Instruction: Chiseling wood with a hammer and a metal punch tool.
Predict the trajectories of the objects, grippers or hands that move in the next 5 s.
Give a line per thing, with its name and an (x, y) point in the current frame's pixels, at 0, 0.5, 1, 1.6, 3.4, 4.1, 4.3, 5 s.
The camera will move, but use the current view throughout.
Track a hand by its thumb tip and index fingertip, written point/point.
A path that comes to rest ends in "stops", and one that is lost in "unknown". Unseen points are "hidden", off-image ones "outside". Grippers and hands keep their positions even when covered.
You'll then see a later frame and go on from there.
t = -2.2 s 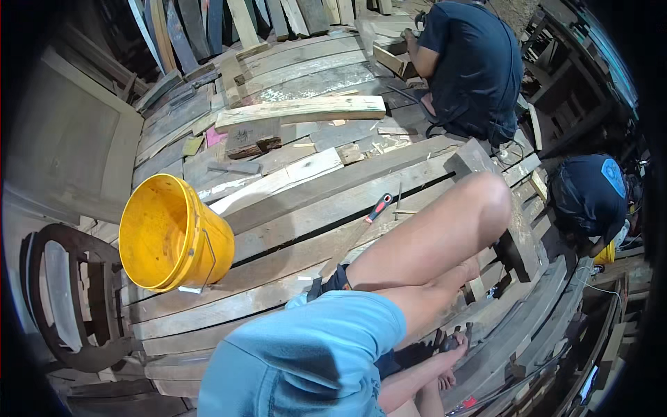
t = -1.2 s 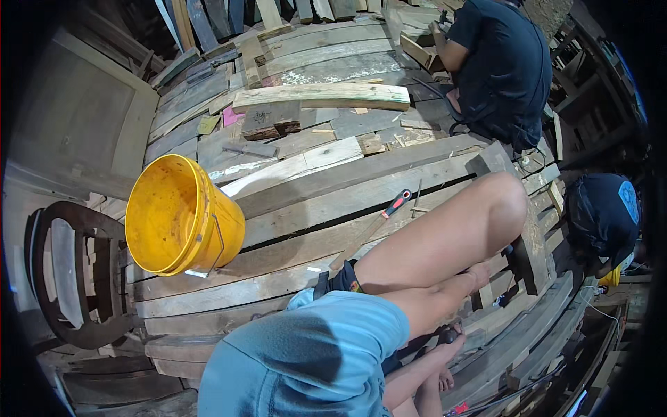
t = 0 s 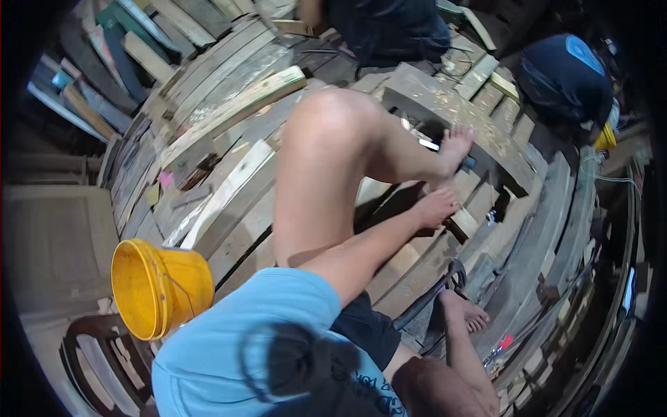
left hand: (440, 225)/(454, 208) (436, 229)/(451, 212) (437, 220)/(451, 208) (435, 218)/(442, 196) (433, 223)/(443, 202) (437, 204)/(442, 182) (441, 210)/(448, 189) (441, 218)/(451, 195)

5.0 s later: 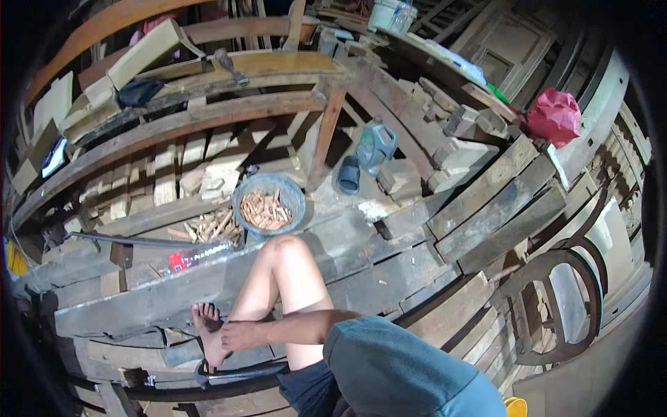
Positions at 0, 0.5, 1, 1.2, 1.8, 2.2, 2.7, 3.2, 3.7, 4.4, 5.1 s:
left hand: outside (201, 410)/(182, 415) outside outside outside outside outside outside outside/(205, 416) outside/(226, 414) outside/(195, 413)
right hand: (232, 345)/(230, 343) (227, 347)/(219, 346) (235, 331)/(221, 333) (241, 332)/(231, 331) (238, 337)/(233, 334) (245, 330)/(237, 327) (241, 335)/(232, 336) (240, 334)/(230, 335) (239, 337)/(231, 336) (239, 336)/(229, 336) (242, 330)/(229, 330)

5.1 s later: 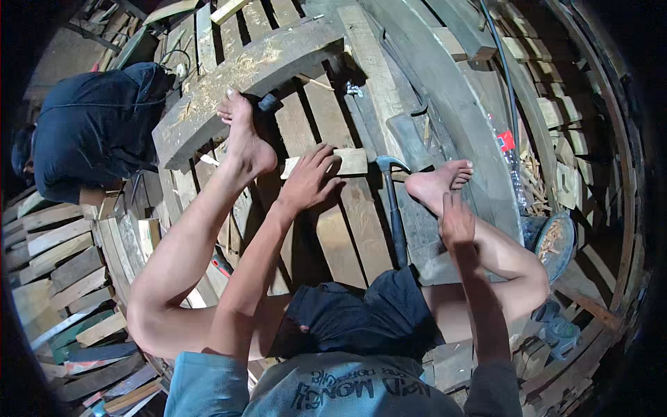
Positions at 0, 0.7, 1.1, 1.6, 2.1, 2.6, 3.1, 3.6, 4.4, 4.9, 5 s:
claw hammer with dark handle: (394, 210) (398, 210) (399, 205) (417, 194) (437, 189) (446, 209) (438, 229) (433, 226) (421, 207) (419, 192) (419, 176)
metal chisel with dark round handle: (267, 103) (274, 101) (242, 98) (291, 122) (312, 134) (304, 130) (305, 124) (307, 123) (293, 127) (305, 123) (311, 122)
left hand: (333, 177)/(337, 154) (234, 97)/(243, 90) (248, 101)/(237, 86) (307, 110)/(293, 110) (332, 119)/(323, 126) (326, 121)/(319, 126) (327, 111)/(319, 115) (324, 111)/(316, 118) (315, 105)/(306, 115) (329, 110)/(314, 112) (332, 111)/(316, 112)
right hand: (446, 218)/(448, 204) (390, 223)/(400, 209) (389, 208)/(390, 206) (406, 199)/(405, 198) (422, 200)/(426, 197) (427, 215)/(426, 204) (420, 231)/(418, 219) (413, 234)/(413, 220) (406, 221)/(406, 209) (408, 207)/(409, 193) (406, 197)/(408, 182)

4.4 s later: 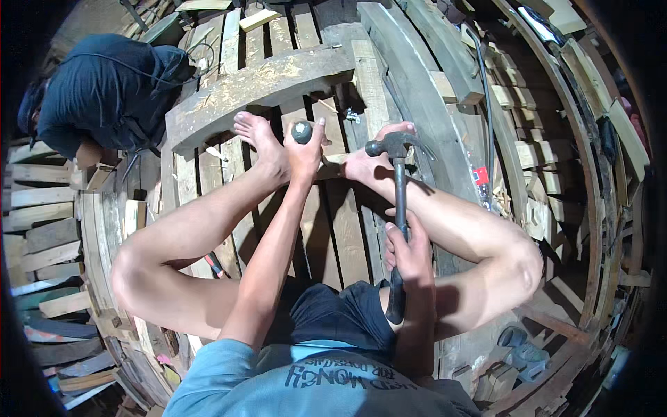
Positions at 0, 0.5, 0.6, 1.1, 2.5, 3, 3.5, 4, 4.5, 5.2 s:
claw hammer with dark handle: (401, 212) (402, 199) (404, 185) (396, 173) (380, 117) (361, 147) (384, 143) (361, 136) (358, 143) (364, 116)
metal chisel with dark round handle: (302, 134) (313, 134) (318, 135) (315, 128) (321, 133) (318, 131) (317, 129) (314, 136) stops
left hand: (323, 120)/(314, 127) (334, 127)/(320, 127) (336, 128)/(322, 127) (336, 126)/(324, 128) (338, 130)/(329, 130) (333, 128)/(325, 130) (337, 128)/(329, 140) (335, 129)/(328, 139) (334, 133)/(327, 127) (342, 133)/(336, 119)
right hand: (388, 224)/(387, 216) (390, 212)/(392, 202) (390, 201)/(393, 190) (385, 188)/(385, 180) (370, 147)/(374, 98) (364, 166)/(358, 133) (382, 162)/(383, 117) (370, 167)/(362, 130) (371, 162)/(361, 120) (368, 165)/(372, 111)

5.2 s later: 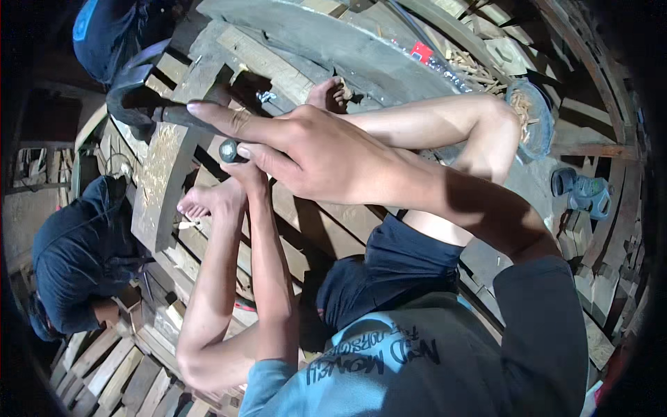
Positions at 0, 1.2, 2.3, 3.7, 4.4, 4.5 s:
claw hammer with dark handle: (214, 123) (223, 125) (381, 176) (228, 139) (245, 154) (226, 155)
metal chisel with dark round handle: (232, 152) (230, 152) (219, 170) (241, 158) (236, 164) (232, 165)
left hand: (253, 129)/(239, 122) (258, 132)/(249, 132) (227, 149)/(231, 164) (255, 140)/(248, 140) stops
right hand: (260, 155)/(217, 111) (282, 142)/(230, 108) (382, 184)/(373, 149) (272, 162)/(227, 128) (271, 173)/(227, 145) (271, 175)/(226, 143)

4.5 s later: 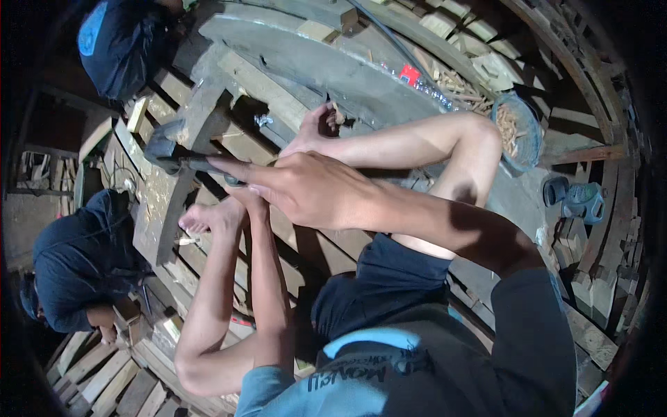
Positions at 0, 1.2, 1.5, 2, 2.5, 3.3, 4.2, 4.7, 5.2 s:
claw hammer with dark handle: (229, 170) (370, 202) (365, 205) (293, 165) (236, 151) (348, 244) (345, 235) stops
metal chisel with dark round handle: (236, 179) (224, 186) (224, 187) (232, 185) (237, 180) (190, 207) (208, 201) (227, 194) (226, 192)
left hand: (258, 156)/(247, 155) (232, 166)/(236, 181) (232, 167)/(235, 182) (242, 165)/(240, 172) (250, 161)/(244, 169) (190, 187)/(197, 197) (213, 180)/(219, 193) (235, 175)/(238, 187) (236, 174)/(239, 186)
right hand: (270, 189)/(229, 159) (368, 211)/(362, 184) (364, 213)/(357, 188) (315, 183)/(288, 147) (279, 174)/(241, 148) (355, 250)/(347, 243) (291, 201)/(294, 179) (300, 201)/(297, 181) (298, 201)/(296, 181)

